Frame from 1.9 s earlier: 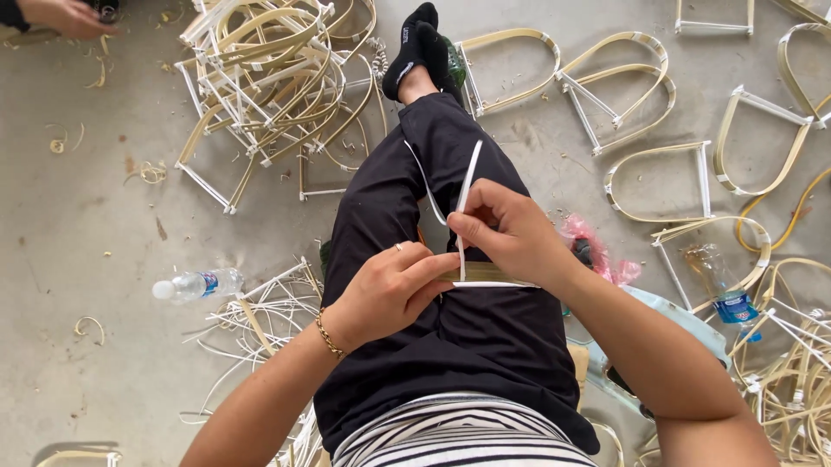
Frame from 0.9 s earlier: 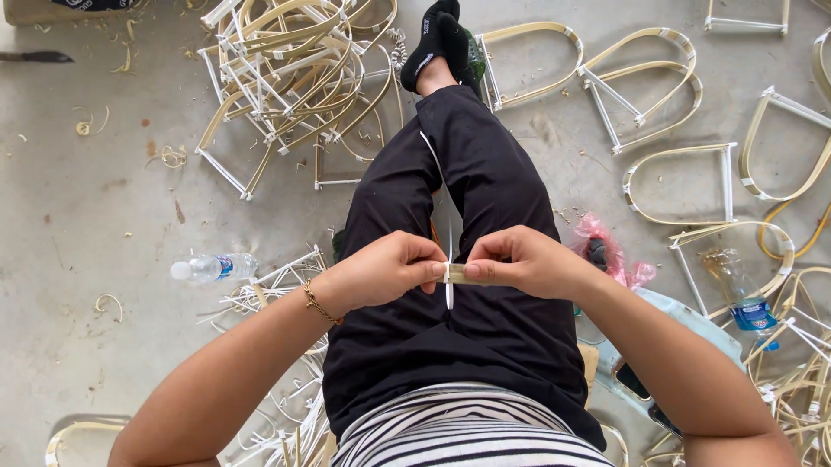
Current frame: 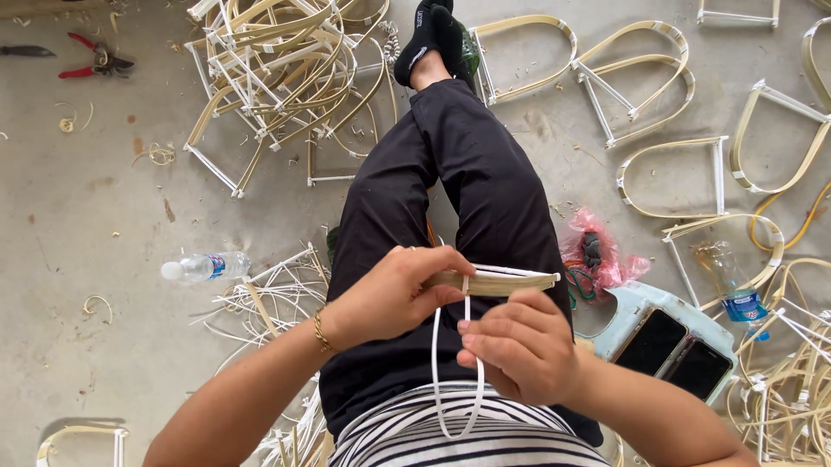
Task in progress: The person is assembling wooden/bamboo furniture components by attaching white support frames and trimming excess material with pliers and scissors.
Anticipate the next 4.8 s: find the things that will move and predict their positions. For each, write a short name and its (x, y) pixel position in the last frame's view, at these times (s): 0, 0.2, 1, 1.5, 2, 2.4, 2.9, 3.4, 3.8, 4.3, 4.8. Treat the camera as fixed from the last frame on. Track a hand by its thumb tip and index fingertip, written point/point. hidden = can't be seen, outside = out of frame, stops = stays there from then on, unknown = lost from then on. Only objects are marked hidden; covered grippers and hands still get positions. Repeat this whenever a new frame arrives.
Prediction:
U-shaped bamboo frame with white crossbars: (491, 280) (484, 273) (493, 269) (476, 254) (480, 261) (483, 259) (479, 253) (479, 261) (494, 262) (378, 183) (414, 168)
white binding strip: (457, 422) (484, 376) (407, 240) (490, 186) (415, 279) (394, 273) (526, 203) (473, 268) (525, 210) (431, 199) (602, 193)
left hand: (463, 293)/(471, 274) (466, 299)/(476, 277) (458, 286)/(466, 260) (451, 262)/(451, 243) (455, 286)/(462, 255) (452, 279)/(463, 251) (452, 263)/(460, 240) (456, 282)/(464, 251) (435, 261)/(469, 245) (405, 231)/(423, 223) (391, 219)/(409, 218)
right hand: (457, 354)/(471, 341) (485, 305)/(492, 302) (481, 169)/(482, 179) (457, 277)/(448, 276) (459, 217)/(463, 227) (446, 217)/(457, 226) (466, 282)/(463, 282) (467, 213)/(473, 222) (461, 208)/(458, 224) (454, 213)/(451, 215) outside/(829, 235)

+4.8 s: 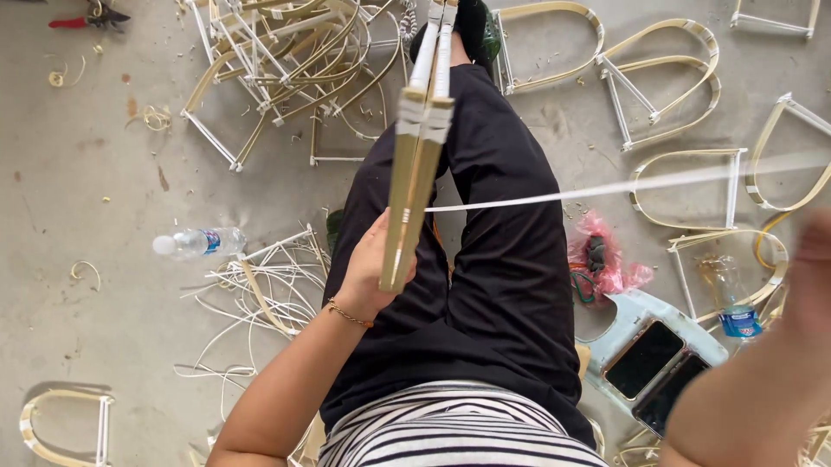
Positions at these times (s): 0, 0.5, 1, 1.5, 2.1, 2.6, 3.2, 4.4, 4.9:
U-shaped bamboo frame with white crossbars: (418, 162) (484, 199) (480, 194) (492, 193) (487, 195) (506, 197) (383, 150) (442, 80) (419, 122)
white binding strip: (610, 189) (583, 205) (578, 238) (586, 264) (583, 240) (518, 169) (452, 357) (530, 216) (551, 215)
green-handled scissors: (573, 273) (573, 273) (573, 273) (573, 273) (573, 273) (573, 273) (573, 273) (573, 273) (552, 238)
left hand: (393, 215)/(411, 214) (429, 239)/(450, 247) (435, 245)/(458, 249) (437, 244)/(461, 252) (438, 244)/(460, 251) (428, 233)/(449, 245) (414, 214)/(434, 214) (505, 155)/(513, 147) (521, 159)/(525, 161)
right hand: outside (475, 222)/(476, 206) (462, 238)/(457, 225) (452, 249)/(451, 228) (463, 241)/(460, 222) (443, 272)/(458, 256) (446, 295)/(433, 279) (549, 271)/(559, 240) (560, 247)/(567, 230)

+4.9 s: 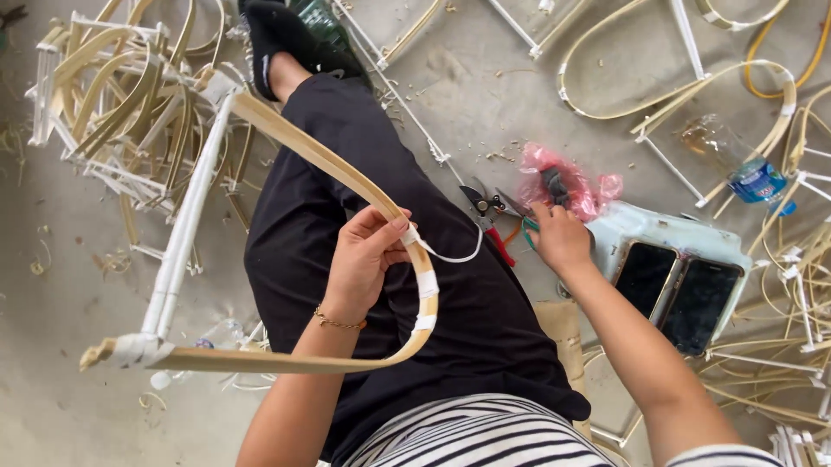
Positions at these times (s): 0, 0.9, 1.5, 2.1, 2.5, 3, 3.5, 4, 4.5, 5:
U-shaped bamboo frame with white crossbars: (266, 246) (294, 208) (438, 202) (407, 321) (435, 290) (390, 225) (371, 227) (433, 240) (384, 204) (467, 277)
white binding strip: (457, 258) (374, 157) hidden hidden hidden hidden hidden hidden hidden hidden
green-handled scissors: (525, 221) (511, 247) (531, 274) stops
small dark gray bundle: (554, 184) (554, 184) (554, 184) (554, 184) (553, 188) (550, 194) (547, 202) (508, 255) (458, 323) hidden
left hand: (398, 218)/(408, 213) (393, 228)/(396, 218) (383, 268)/(374, 236) (365, 285)/(373, 261) (361, 293)/(352, 256) (380, 274)/(390, 258) (406, 292)/(424, 268) (416, 306)/(429, 298) (334, 286)/(328, 259) (425, 331)/(441, 298)
right hand: (535, 229)/(536, 208) (481, 254)/(493, 229) (513, 254)/(508, 201) (459, 406)/(450, 354) (506, 322)/(502, 289) (537, 202)/(542, 189) (559, 190)/(544, 176) (433, 222)/(440, 192) (461, 322)/(433, 276) (442, 287)/(437, 281)

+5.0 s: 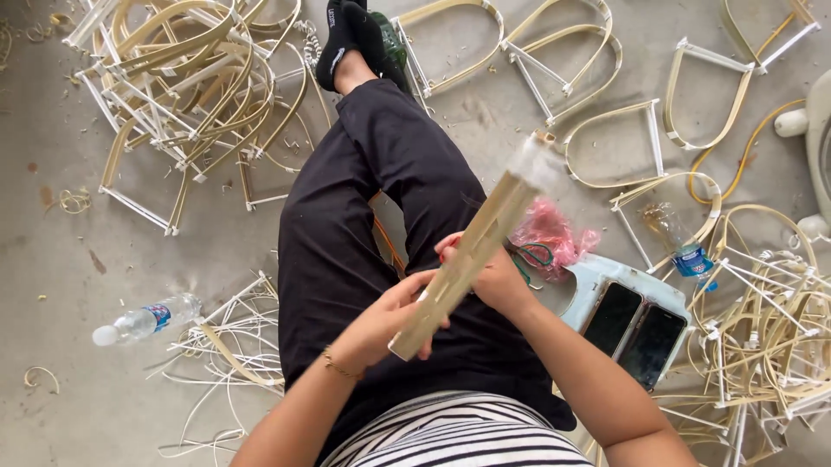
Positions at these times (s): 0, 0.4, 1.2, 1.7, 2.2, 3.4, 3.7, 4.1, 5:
U-shaped bamboo frame with white crossbars: (470, 249) (489, 245) (293, 235) (494, 203) (431, 276) (369, 359) (368, 357) (364, 336) (327, 248)
green-handled scissors: (527, 254) (527, 254) (527, 254) (527, 254) (527, 254) (527, 254) (527, 254) (527, 254) (516, 220)
small dark gray bundle: hidden hidden (537, 256) (538, 244) (539, 233) stops
pink plastic bag: (552, 239) (552, 239) (542, 234) (550, 222) stops
left hand: (427, 288)/(441, 265) (436, 298)/(453, 282) (397, 258)/(408, 232) (377, 252)/(363, 229) (358, 254)/(347, 222) (437, 367)/(428, 363) (448, 366)/(436, 356) (428, 335)/(426, 320) (284, 164)/(287, 159)
right hand: (445, 255)/(438, 252) (464, 221)/(488, 195) (532, 248)/(547, 219) (500, 280)/(500, 247) (481, 296)/(463, 278) (473, 360)/(484, 374) (461, 358)/(463, 365) (439, 331)/(445, 336) (507, 238)/(510, 214)

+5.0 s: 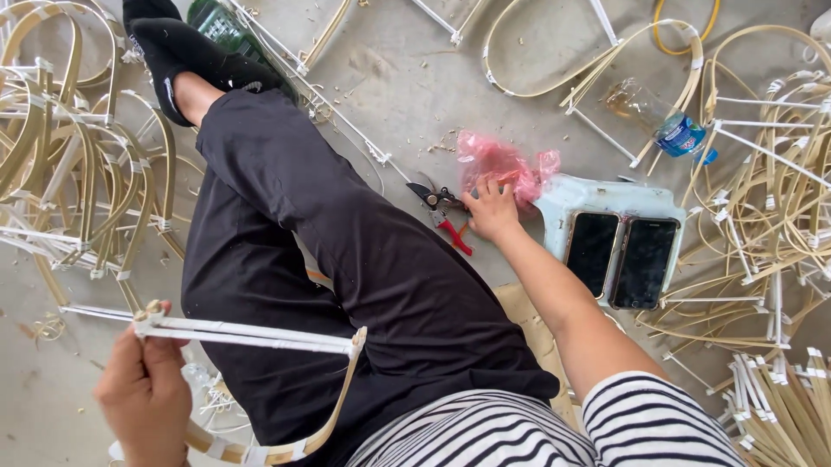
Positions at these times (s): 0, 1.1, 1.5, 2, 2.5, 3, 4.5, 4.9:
U-shaped bamboo frame with white crossbars: (253, 383) (196, 424) outside outside outside outside outside outside
green-handled scissors: (475, 201) (492, 174) (503, 228) stops
red-handled pruning shears: (443, 213) (443, 213) (407, 297) (450, 326) (416, 391) (416, 386) (482, 210) (458, 217)
left hand: (157, 328)/(163, 313) (251, 324)/(263, 294) (333, 348)/(342, 307) (345, 375)/(361, 354) (353, 376)/(361, 357) (358, 378)/(365, 355) (290, 301)/(249, 281) (266, 301)/(230, 283)
right hand: (473, 221)/(466, 195) (466, 197)/(463, 184) (456, 314)/(436, 264) (481, 391)/(458, 345) (465, 414)/(422, 345) (468, 398)/(419, 339) (489, 226)/(505, 210) (486, 164)/(495, 147)

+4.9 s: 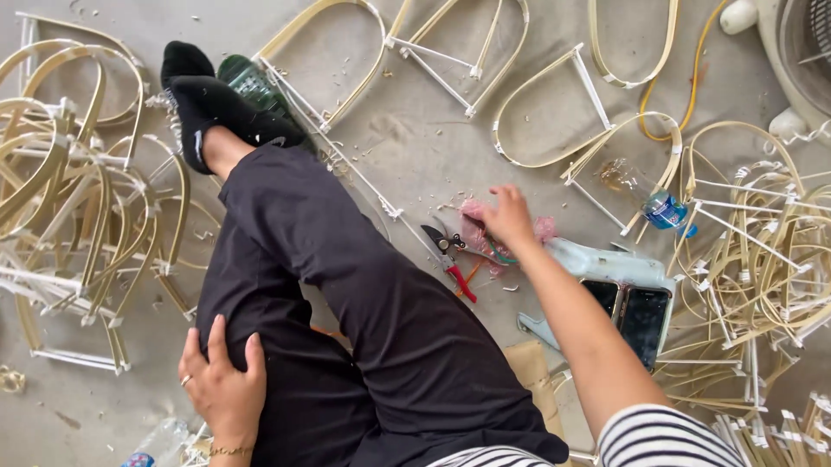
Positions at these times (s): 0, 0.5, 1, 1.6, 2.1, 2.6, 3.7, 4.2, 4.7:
U-shaped bamboo frame with white crossbars: (552, 110) (481, 134) (358, 343) (370, 403) (363, 415) (361, 426) outside outside outside
left hand: (255, 339)/(220, 319) (251, 335)/(217, 318) (242, 328)/(285, 301) (260, 381)/(294, 373) (269, 380)/(299, 371) (253, 385)/(265, 349) outside outside (212, 371)/(209, 343)
right hand: (485, 207)/(493, 192) (476, 182)/(484, 171) (422, 452)/(414, 459) outside/(427, 453) outside outside outside outside (442, 282)/(470, 241)

